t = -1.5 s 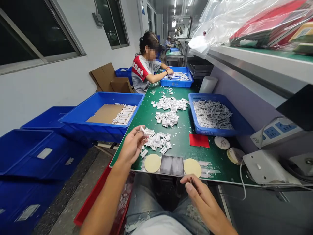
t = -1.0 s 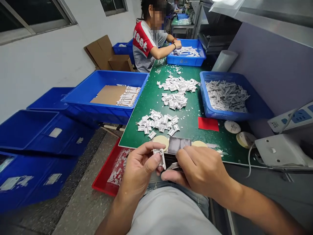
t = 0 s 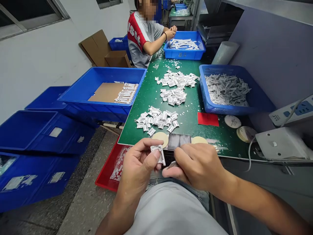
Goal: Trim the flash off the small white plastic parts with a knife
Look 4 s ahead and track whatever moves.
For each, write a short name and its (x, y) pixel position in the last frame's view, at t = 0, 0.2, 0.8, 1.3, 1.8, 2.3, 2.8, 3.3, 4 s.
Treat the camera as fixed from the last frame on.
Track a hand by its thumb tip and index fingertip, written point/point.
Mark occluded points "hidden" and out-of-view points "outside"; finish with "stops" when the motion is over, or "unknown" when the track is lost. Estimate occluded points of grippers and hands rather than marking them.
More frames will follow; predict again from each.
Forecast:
small trimming knife: (173, 164) (183, 161) (171, 163) (171, 164) (180, 172) (220, 180) (216, 175) (187, 161) (173, 155)
small white plastic part: (158, 154) (162, 152) (161, 163) (161, 163) (161, 149) hidden hidden hidden hidden
small white plastic part: hidden hidden hidden hidden hidden hidden (156, 106) (167, 148) (163, 150)
left hand: (161, 149)/(160, 144) (161, 151)/(166, 142) (154, 149)/(163, 163) (154, 148)/(162, 164) (156, 134)/(163, 143) (165, 98)/(161, 97) (158, 106)/(158, 106) (167, 147)/(164, 143) (165, 149)/(161, 144)
right hand: (164, 175)/(181, 165) (169, 165)/(173, 171) (160, 178)/(178, 163) (162, 177)/(180, 165) (176, 180)/(185, 175) (220, 162)/(213, 170) (208, 162)/(204, 166) (172, 156)/(170, 152) (165, 167)/(180, 157)

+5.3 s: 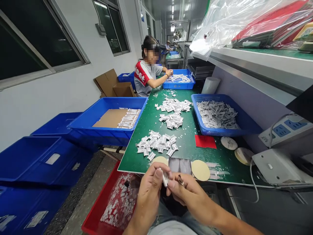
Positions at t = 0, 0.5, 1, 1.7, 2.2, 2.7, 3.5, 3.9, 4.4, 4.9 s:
small trimming knife: (180, 180) (168, 178) (170, 175) (193, 178) (224, 197) (192, 174) (169, 180) (169, 183) (175, 183) (170, 182)
small white plastic part: hidden hidden hidden hidden hidden (150, 145) (158, 178) (158, 178) (162, 173) (161, 181)
left hand: (160, 168)/(167, 171) (158, 164)/(166, 173) (161, 163)/(167, 171) (163, 138)/(163, 141) (163, 115)/(161, 112) (151, 144)/(152, 138) (161, 173)/(158, 168) (161, 174)/(158, 169) (162, 173)/(160, 168) (157, 167)/(163, 173)
right hand: (170, 183)/(169, 195) (160, 190)/(173, 179) (163, 187)/(177, 178) (193, 182)/(198, 193) (220, 192)/(213, 202) (188, 178)/(185, 175) (162, 195)/(180, 184) (162, 196)/(179, 186) (167, 184)/(172, 192) (163, 198)/(175, 185)

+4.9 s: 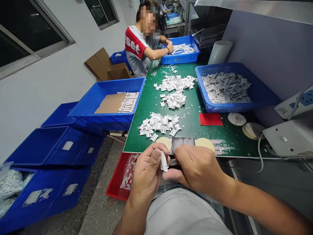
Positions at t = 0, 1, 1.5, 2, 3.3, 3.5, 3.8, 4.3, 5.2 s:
small trimming knife: (173, 162) (180, 164) (224, 176) (190, 162) (175, 166) (175, 167) (176, 171) (173, 171) (174, 168)
small white plastic part: (164, 161) (168, 151) hidden hidden hidden hidden hidden hidden hidden
small white plastic part: hidden hidden hidden (168, 148) (163, 162) (163, 162) (164, 162) (164, 170) (165, 170)
left hand: (158, 148)/(166, 154) (161, 138)/(169, 142) (164, 101)/(161, 99) (165, 155)/(174, 147) (163, 157)/(161, 151) (163, 155)/(160, 150) (163, 155)/(160, 151) (156, 153)/(164, 165) (159, 153)/(165, 167)
right hand: (166, 179)/(179, 164) (175, 172)/(182, 172) (221, 165)/(214, 170) (179, 164)/(174, 150) (166, 176)/(187, 168) (166, 176)/(187, 169) (166, 177)/(178, 175) (164, 186)/(176, 168) (165, 181)/(182, 168)

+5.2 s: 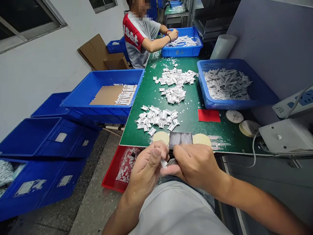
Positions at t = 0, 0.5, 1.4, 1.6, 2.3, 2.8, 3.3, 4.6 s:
small trimming knife: (173, 161) (209, 163) (189, 150) (185, 153) (186, 155) (178, 159) (176, 158) (167, 161)
small white plastic part: hidden hidden (151, 133) (150, 140) (155, 148) (166, 158) (167, 158) (159, 162)
left hand: (158, 145)/(164, 159) (160, 107)/(159, 112) (149, 128)/(151, 122) (150, 133)/(155, 127) (153, 145)/(157, 130) (166, 152)/(161, 150) (166, 153)/(163, 150) (154, 146)/(164, 157)
right hand: (163, 173)/(179, 161) (209, 164)/(208, 175) (183, 153)/(179, 148) (177, 156)/(174, 150) (181, 160)/(178, 154) (171, 173)/(183, 158) (168, 168)/(186, 159) (158, 178)/(172, 161)

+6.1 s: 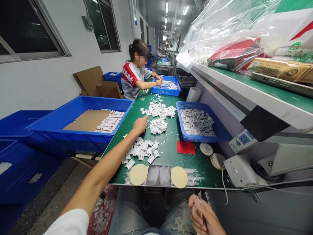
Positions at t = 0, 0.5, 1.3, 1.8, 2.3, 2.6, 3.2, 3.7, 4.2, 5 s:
small trimming knife: (201, 206) (161, 188) (146, 196) (145, 198) (145, 199) (145, 205) (141, 204) (141, 204) (140, 208) (199, 229)
small white plastic part: hidden (125, 174) (132, 196) (133, 196) (133, 196) (134, 195) (131, 209) (130, 210) (130, 210) hidden
left hand: (151, 117)/(150, 116) (126, 172)/(135, 171) (135, 193)/(134, 186) (136, 193)/(135, 185) (136, 193)/(134, 186) (136, 192)/(135, 185) (129, 190)/(134, 203) (129, 189)/(133, 204) (129, 189)/(133, 205) (154, 129)/(152, 125)
right hand: (196, 199)/(191, 208) (156, 193)/(153, 189) (134, 209)/(155, 199) (135, 209)/(156, 201) (134, 210)/(155, 203) (134, 216)/(152, 208) (126, 227)/(150, 204) (126, 224)/(151, 205) (128, 224)/(152, 208) (193, 200)/(195, 214)

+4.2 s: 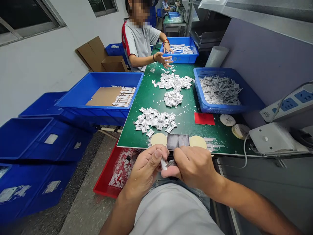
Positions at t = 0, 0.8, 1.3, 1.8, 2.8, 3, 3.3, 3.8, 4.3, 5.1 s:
small trimming knife: (171, 163) (221, 182) (206, 165) (173, 158) (180, 158) (180, 158) (174, 159) (174, 158) (189, 160) (214, 174)
small white plastic part: hidden hidden (154, 115) (163, 155) (169, 151) (167, 156) (166, 157) (166, 157) hidden hidden
left hand: (160, 148)/(165, 160) (170, 100)/(167, 97) (156, 114)/(158, 109) (163, 149)/(163, 147) (167, 149)/(167, 143) (164, 146)/(170, 147) (163, 145)/(167, 154) (163, 143)/(168, 151) (163, 125)/(164, 126) (161, 98)/(159, 97)
right hand: (165, 174)/(180, 164) (216, 162)/(216, 172) (201, 153)/(194, 155) (165, 171)/(179, 159) (171, 162)/(177, 168) (171, 160)/(173, 173) (166, 173)/(176, 158) (167, 167)/(182, 161) (188, 166)/(190, 168) (211, 158)/(205, 164)

